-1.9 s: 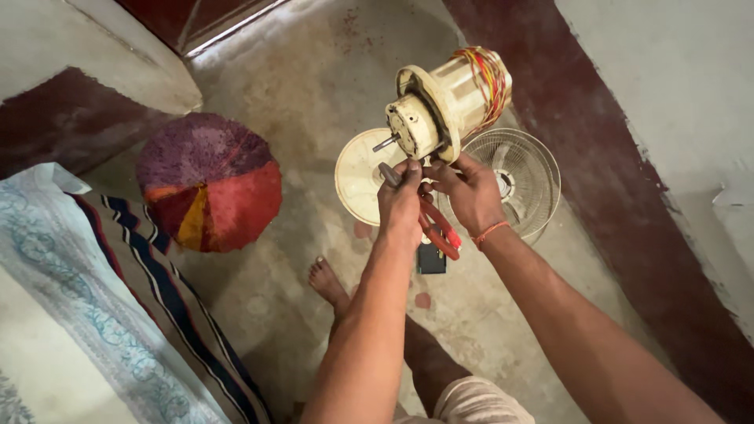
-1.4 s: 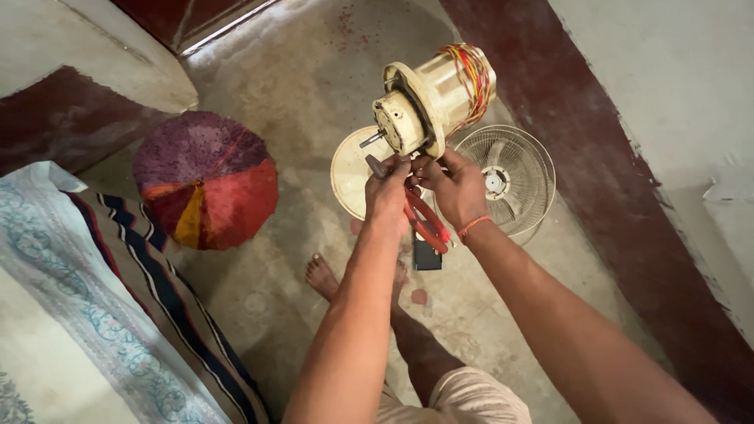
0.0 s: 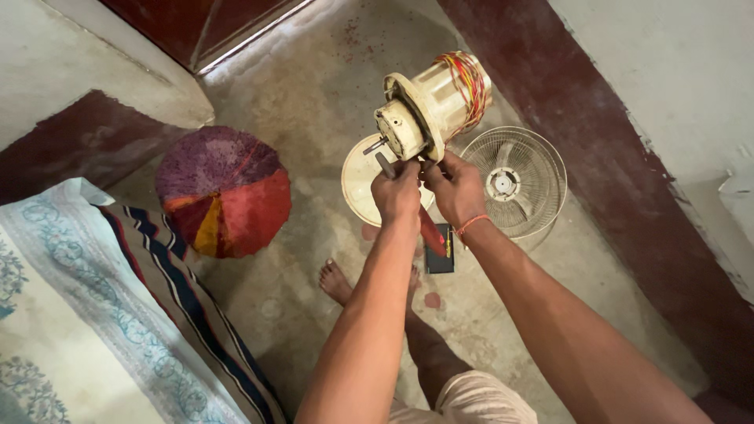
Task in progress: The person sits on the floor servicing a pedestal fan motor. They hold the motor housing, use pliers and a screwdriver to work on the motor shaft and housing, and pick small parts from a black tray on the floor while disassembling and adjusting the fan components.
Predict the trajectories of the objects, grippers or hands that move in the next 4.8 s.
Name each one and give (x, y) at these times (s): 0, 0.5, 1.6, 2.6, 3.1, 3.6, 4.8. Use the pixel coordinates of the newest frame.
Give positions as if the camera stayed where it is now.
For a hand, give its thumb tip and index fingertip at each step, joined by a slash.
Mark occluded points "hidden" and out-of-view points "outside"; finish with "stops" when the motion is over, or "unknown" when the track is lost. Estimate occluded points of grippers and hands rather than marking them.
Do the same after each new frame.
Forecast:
red-handled pliers: (417, 208) (416, 207) (400, 221) (347, 151) (331, 80) (329, 95) (435, 53)
cream fan motor housing with wrapped wires: (434, 105) (434, 105) (431, 104) (423, 94) (428, 97) (414, 88) (416, 102)
left hand: (415, 160)/(416, 162) (415, 162)/(416, 166) (402, 177)/(408, 172) (383, 151)/(363, 161) (395, 99)/(396, 73) (376, 108)/(382, 85) (455, 137)/(459, 112)
right hand: (427, 165)/(421, 157) (429, 165)/(423, 158) (425, 174)/(419, 160) (412, 191)/(407, 186) (443, 162)/(438, 155) (457, 142)/(444, 135) (432, 187)/(429, 178)

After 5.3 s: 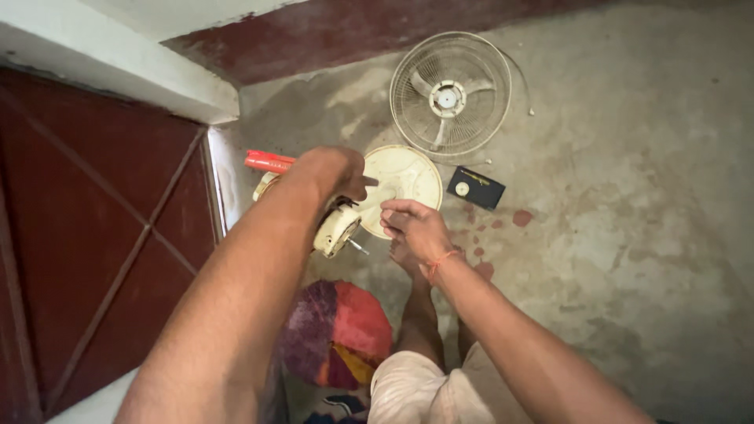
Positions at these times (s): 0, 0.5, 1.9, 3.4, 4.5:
left hand: (359, 198)/(349, 186) (376, 201)/(360, 199) (367, 204)/(358, 198) (367, 204)/(358, 198) (376, 202)/(354, 194)
right hand: (387, 215)/(383, 208) (381, 206)/(376, 202) (374, 219)/(371, 212) stops

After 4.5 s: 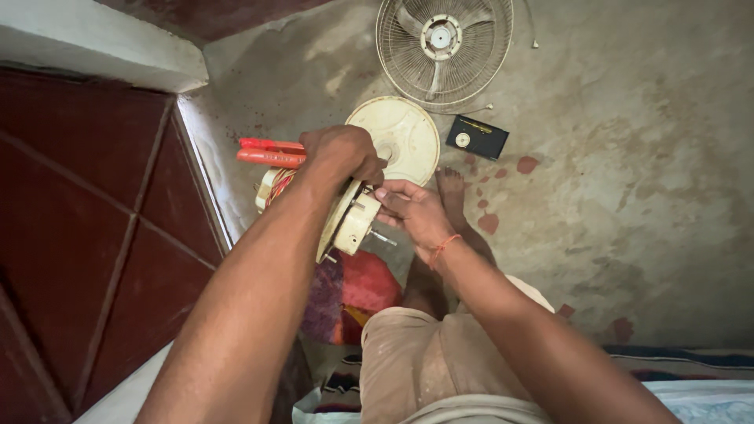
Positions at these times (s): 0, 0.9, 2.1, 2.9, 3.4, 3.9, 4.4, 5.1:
right hand: (381, 193)/(375, 190) (383, 193)/(376, 195) (383, 200)/(378, 197) (380, 198)/(376, 190) (377, 196)/(376, 197) (376, 196)/(388, 206) (384, 190)/(378, 198) (385, 189)/(379, 195)

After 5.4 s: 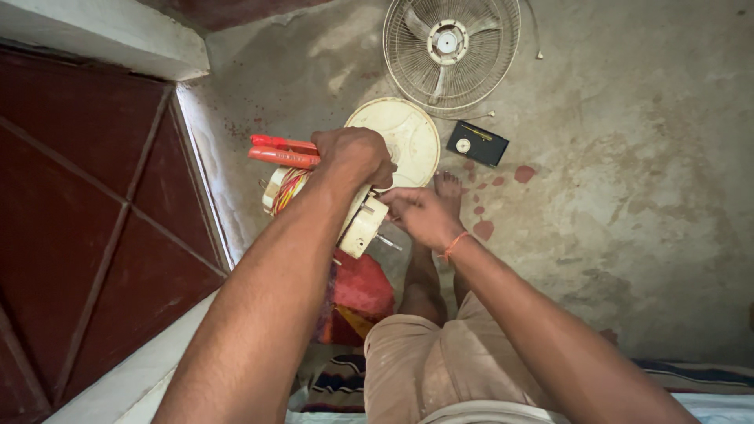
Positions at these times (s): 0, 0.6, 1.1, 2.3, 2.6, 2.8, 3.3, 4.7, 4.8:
red-handled pliers: (300, 154) (300, 154) (301, 154) (301, 154) (302, 154) (301, 154) (304, 152) (431, 213) (431, 214)
left hand: (388, 181)/(369, 170) (390, 180)/(369, 170) (389, 182)/(370, 171) (387, 183)/(368, 172) (391, 182)/(371, 172) (392, 180)/(371, 171) (389, 179)/(369, 171) (380, 187)/(352, 185) (381, 181)/(354, 179)
right hand: (392, 202)/(380, 203) (395, 208)/(385, 196) (397, 215)/(385, 197) (394, 220)/(382, 201) (396, 215)/(384, 193) (396, 215)/(383, 198) (409, 203)/(398, 193) (457, 257)/(429, 235) (457, 256)/(429, 236)

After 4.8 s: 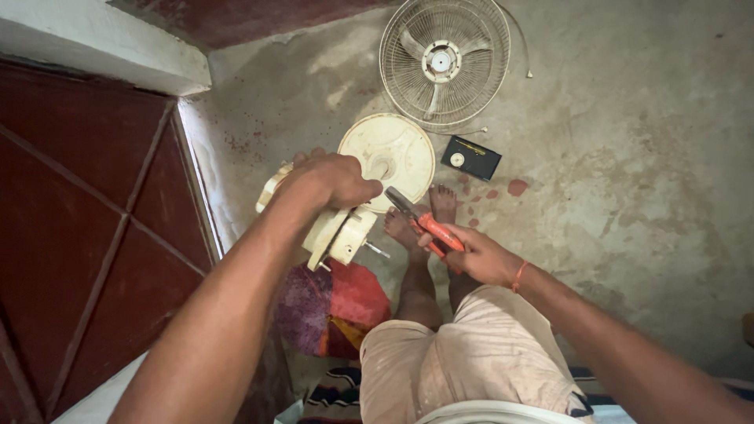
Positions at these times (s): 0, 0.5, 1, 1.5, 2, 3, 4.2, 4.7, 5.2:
red-handled pliers: (424, 221) (415, 230) (414, 226) (408, 234) (425, 216) (415, 221) stops
right hand: (450, 263)/(422, 244) (442, 269)/(415, 255) (442, 259)/(418, 250) (442, 259)/(417, 251) (444, 242)/(426, 215) (441, 248)/(422, 225) (443, 248)/(425, 220) (456, 262)/(423, 239) (451, 255)/(427, 221)

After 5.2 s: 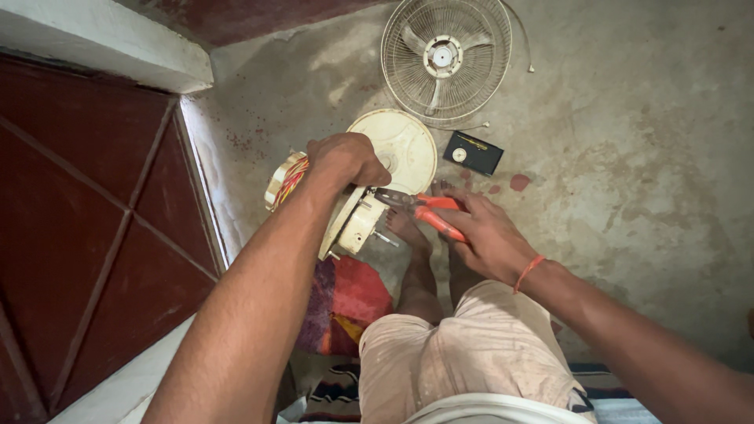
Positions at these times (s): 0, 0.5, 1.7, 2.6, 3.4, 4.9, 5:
right hand: (455, 243)/(430, 209) (448, 239)/(430, 218) (459, 247)/(431, 210) (459, 251)/(432, 223) (450, 256)/(422, 246) (464, 249)/(434, 216) (462, 247)/(432, 214)

